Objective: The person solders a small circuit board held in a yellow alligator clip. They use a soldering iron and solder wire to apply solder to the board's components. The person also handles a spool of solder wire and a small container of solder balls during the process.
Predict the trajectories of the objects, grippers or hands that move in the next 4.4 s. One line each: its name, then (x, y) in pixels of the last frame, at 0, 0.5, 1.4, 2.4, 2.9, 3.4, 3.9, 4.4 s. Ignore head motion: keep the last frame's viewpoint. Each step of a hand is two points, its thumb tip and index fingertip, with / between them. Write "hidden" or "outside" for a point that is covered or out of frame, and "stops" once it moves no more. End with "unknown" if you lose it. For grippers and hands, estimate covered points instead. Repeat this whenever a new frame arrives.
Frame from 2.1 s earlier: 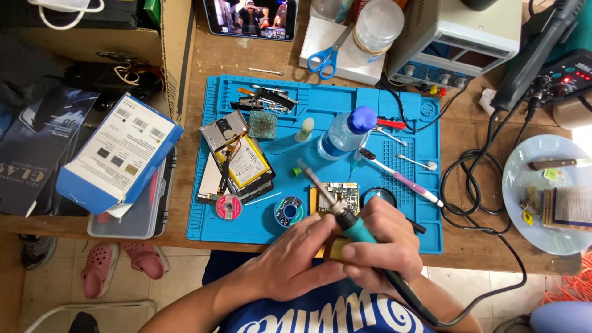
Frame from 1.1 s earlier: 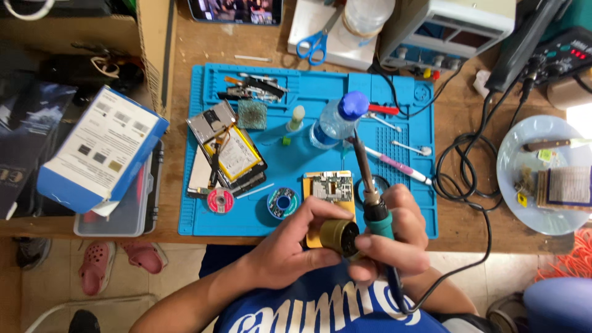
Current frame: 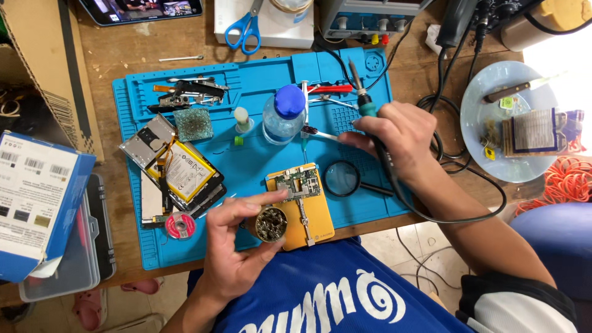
soldering iron with teal grip: (370, 116) (444, 162) (323, 184) (307, 182) (302, 177) (303, 177) (304, 180) (299, 175)
small round tin of brass wool: (269, 224) (274, 205) (249, 176) (242, 176) stops
round silver tin lid: (359, 159) (353, 128) stops
left hand: (283, 239)/(256, 217) (282, 219)/(261, 190) (253, 190)/(245, 161) (238, 189)/(238, 159) (238, 190)/(242, 155) (242, 188)/(238, 157) stops
right hand: (339, 136)/(358, 122) (436, 182)/(441, 163) (314, 197)/(317, 180) (296, 193)/(294, 179) (299, 191)/(298, 175) (300, 190)/(296, 175) (296, 195)/(296, 180) (286, 186)/(309, 172)

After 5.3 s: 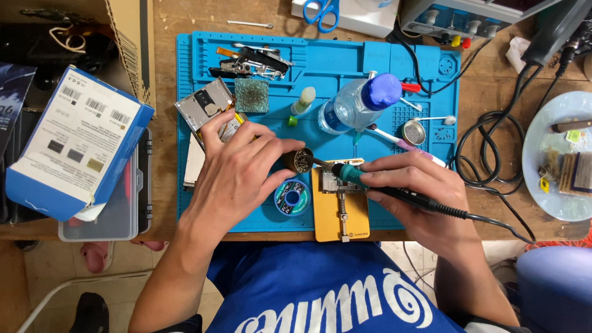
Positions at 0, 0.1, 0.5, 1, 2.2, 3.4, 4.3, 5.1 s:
soldering iron with teal grip: (364, 179) (363, 180) (379, 176) (359, 174) (398, 169) (370, 188) (369, 176) (362, 166)
right hand: (371, 193)/(366, 183) (370, 192)/(366, 183) (385, 189)/(395, 176) (359, 187)/(361, 174) (404, 178)/(410, 159) (368, 203)/(375, 184) (369, 189)/(375, 178) (349, 178)/(374, 166)

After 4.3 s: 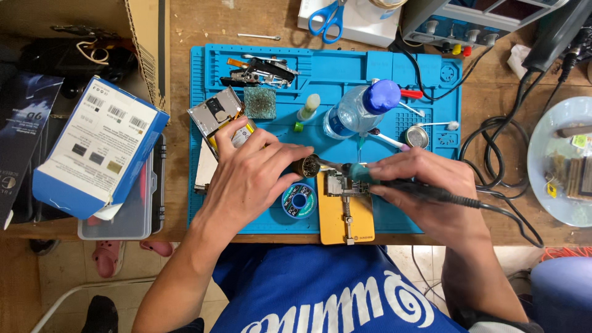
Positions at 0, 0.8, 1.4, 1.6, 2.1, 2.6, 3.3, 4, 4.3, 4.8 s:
soldering iron with teal grip: (372, 178) (365, 168) (359, 178) (361, 163) (359, 169) (359, 172) (358, 177) (378, 174) (405, 177) (420, 177)
small round tin of brass wool: (307, 166) (308, 168) (305, 166) (308, 167) (308, 168) (308, 167) (306, 166) (306, 167) (308, 167) (310, 183)
left hand: (298, 178)/(308, 148) (301, 177)/(306, 152) (299, 179)/(303, 152) (302, 179)/(306, 151) (301, 179)/(306, 152) (302, 179)/(305, 151) (301, 179)/(305, 151) (303, 178)/(304, 150) (305, 177)/(303, 155) (311, 192)/(309, 164)
right hand: (372, 190)/(378, 179) (353, 180)/(377, 168) (357, 189)/(354, 179) (351, 172)/(363, 156) (345, 179)/(367, 165) (342, 180)/(370, 171) (343, 187)/(354, 172) (367, 180)/(381, 168) (414, 179)/(412, 169) (435, 178)/(423, 167)

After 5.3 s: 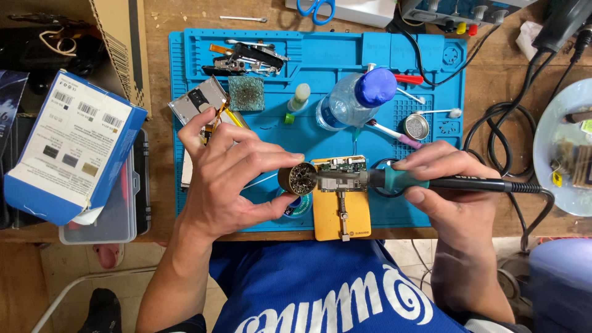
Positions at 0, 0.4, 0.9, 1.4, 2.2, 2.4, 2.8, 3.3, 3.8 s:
soldering iron with teal grip: (409, 179) (392, 184) (371, 177) (378, 185) (360, 186) (362, 178) (363, 172) (359, 182) (360, 185)
small round tin of brass wool: (298, 179) (299, 164) (299, 162) stops
left hand: (298, 184)/(297, 158) (300, 168)/(297, 146) (296, 171)/(300, 143) (293, 171)/(291, 145) stops
right hand: (408, 192)/(418, 177) (380, 195)/(387, 182) (354, 190)/(371, 169) (369, 198)/(379, 186) (345, 199)/(354, 182) (345, 190)/(365, 175) (345, 177)/(379, 178) (346, 194)/(357, 181) (350, 200)/(367, 189)

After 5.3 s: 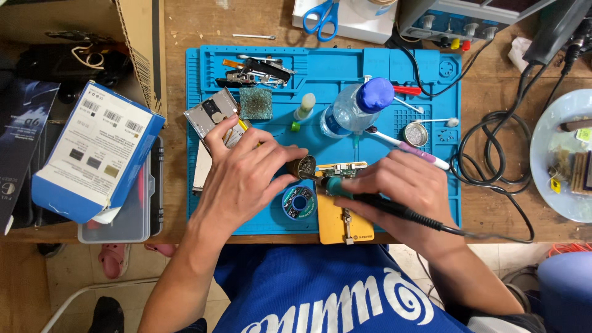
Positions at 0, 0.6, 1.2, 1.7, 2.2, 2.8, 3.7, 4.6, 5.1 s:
soldering iron with teal grip: (350, 191) (345, 192) (350, 188) (353, 182) (416, 181) (493, 179) (441, 201) (434, 199) (435, 200)
small round tin of brass wool: (302, 167) (302, 168) (302, 168) (301, 168) (300, 161) (295, 152) stops
left hand: (297, 176)/(291, 158) (295, 179)/(299, 156) (297, 178)/(298, 156) (299, 180)/(296, 157) (297, 176)/(296, 149) (301, 163)/(293, 139) (343, 243)/(322, 245) (337, 238)/(320, 239) (337, 237)/(320, 238)
right hand: (333, 200)/(349, 188) (320, 202)/(350, 189) (333, 199)/(345, 183) (324, 180)/(368, 184) (429, 176)/(427, 171) (508, 187)/(495, 172) (448, 208)/(452, 193) (440, 205)/(444, 191) (441, 205)/(444, 194)

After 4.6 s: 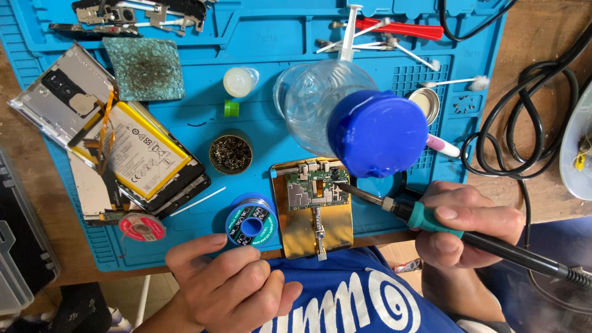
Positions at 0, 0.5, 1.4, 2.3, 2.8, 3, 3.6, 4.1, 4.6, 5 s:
soldering iron with teal grip: (437, 223) (437, 222) (430, 233) (419, 238) (417, 241) (414, 242) (414, 235) (412, 240) (415, 227) (443, 245)
left hand: (298, 288)/(276, 287) (298, 286)/(275, 285) (297, 295)/(269, 293) (163, 263)/(146, 260) (178, 250)/(170, 251) (206, 242)/(195, 246) (74, 252)/(73, 256) outside/(185, 309) outside outside
right hand: (445, 235)/(453, 213) (446, 234)/(451, 213) (433, 246)/(437, 222) (426, 256)/(432, 229) (423, 260)/(423, 234) (421, 260)/(418, 235) (424, 254)/(433, 227) (420, 257)/(420, 230) (427, 249)/(435, 214) (458, 272)/(470, 227)

